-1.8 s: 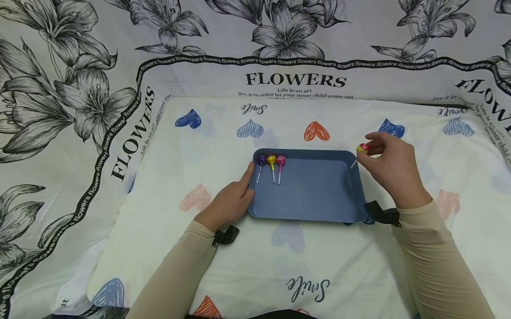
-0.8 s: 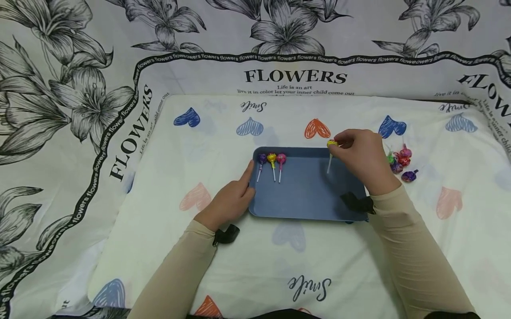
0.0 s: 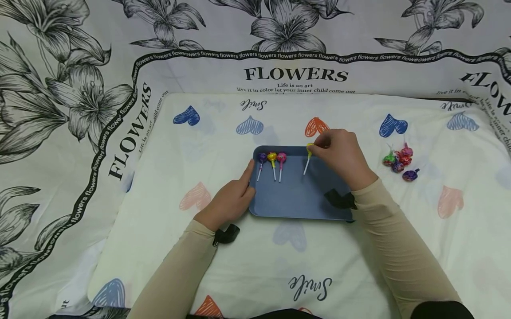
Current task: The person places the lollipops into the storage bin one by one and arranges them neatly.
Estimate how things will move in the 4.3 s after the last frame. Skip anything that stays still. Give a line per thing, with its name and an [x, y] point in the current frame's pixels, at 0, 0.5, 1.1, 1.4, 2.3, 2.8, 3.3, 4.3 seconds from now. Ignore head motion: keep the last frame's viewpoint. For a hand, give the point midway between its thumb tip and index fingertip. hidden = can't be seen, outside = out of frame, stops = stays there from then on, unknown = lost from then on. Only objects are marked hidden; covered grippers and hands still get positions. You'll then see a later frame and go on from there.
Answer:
yellow lollipop: [310, 148] [299, 154] [292, 158] stops
right hand: [307, 149] [297, 156] [289, 160] [286, 161] [292, 163] [306, 162] [320, 156] [352, 156]

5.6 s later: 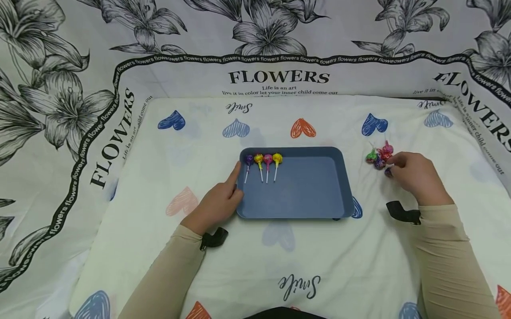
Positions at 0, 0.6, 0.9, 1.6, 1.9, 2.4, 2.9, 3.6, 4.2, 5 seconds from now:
purple lollipop: [389, 172] [390, 172] [390, 172] [383, 167] [381, 163] [365, 157] [343, 155] [315, 159] [306, 160] [291, 160]
right hand: [388, 167] [387, 174] [386, 174] [385, 175] [379, 171] [359, 164] [339, 153] [310, 156] [299, 158] [287, 159]

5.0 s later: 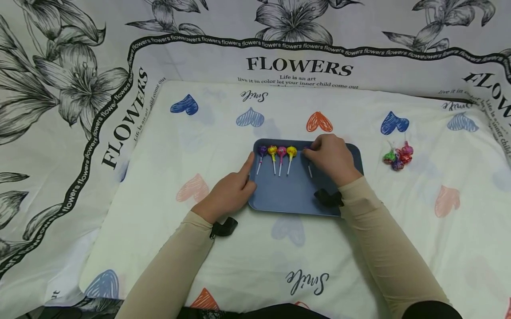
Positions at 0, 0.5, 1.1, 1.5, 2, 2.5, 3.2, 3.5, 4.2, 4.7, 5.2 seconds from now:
purple lollipop: [397, 165] [397, 165] [397, 165] [397, 165] [397, 165] [397, 165] [397, 165] [397, 165] [397, 165] [407, 158] [413, 146]
right hand: [304, 154] [301, 154] [303, 155] [312, 155] [326, 149] [346, 147] [377, 141] [397, 147] [396, 165] [403, 159] [411, 148]

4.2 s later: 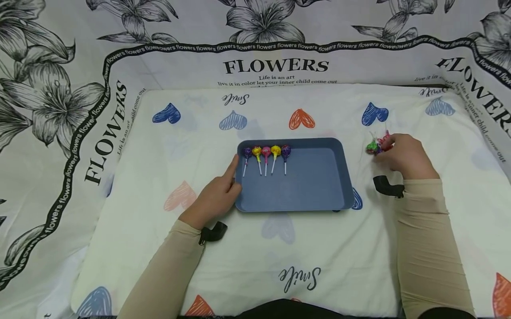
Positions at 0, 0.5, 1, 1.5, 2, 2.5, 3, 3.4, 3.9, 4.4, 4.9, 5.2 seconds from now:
purple lollipop: [379, 152] [385, 148] [388, 136] [382, 131] [372, 130] [355, 133] [332, 138] [320, 145] [309, 148] [299, 153] [297, 153] [294, 153]
right hand: [376, 155] [382, 149] [388, 138] [382, 128] [371, 124] [350, 124] [325, 133] [314, 142] [304, 145] [296, 148] [294, 151] [292, 151]

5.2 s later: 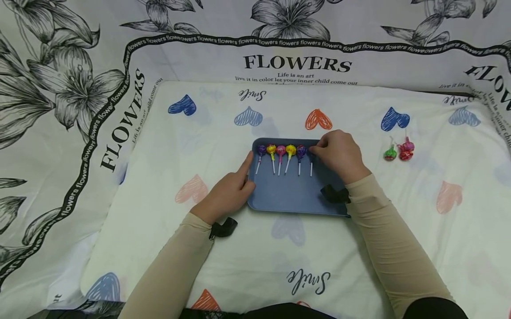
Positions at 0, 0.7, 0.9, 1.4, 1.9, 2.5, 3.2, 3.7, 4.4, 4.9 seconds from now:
green lollipop: [390, 154] [390, 154] [390, 154] [390, 154] hidden hidden [393, 152] [396, 150] [396, 140] [379, 137]
right hand: [309, 152] [312, 151] [317, 147] [331, 143] [347, 142] [380, 141] [386, 154] [391, 152] [394, 137] [379, 133]

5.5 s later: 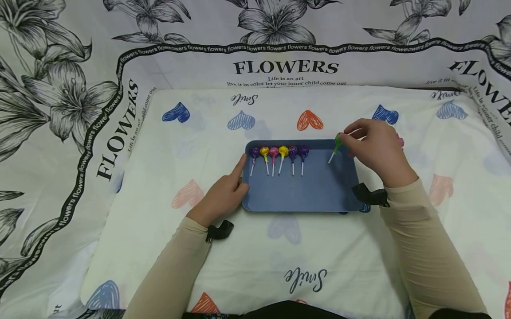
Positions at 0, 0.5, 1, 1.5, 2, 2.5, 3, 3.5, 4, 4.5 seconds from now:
green lollipop: [339, 142] [326, 148] [316, 150] stops
right hand: [338, 134] [323, 142] [316, 146] [313, 150] [311, 150] [311, 146] [315, 145] [321, 144] [333, 144] [342, 142]

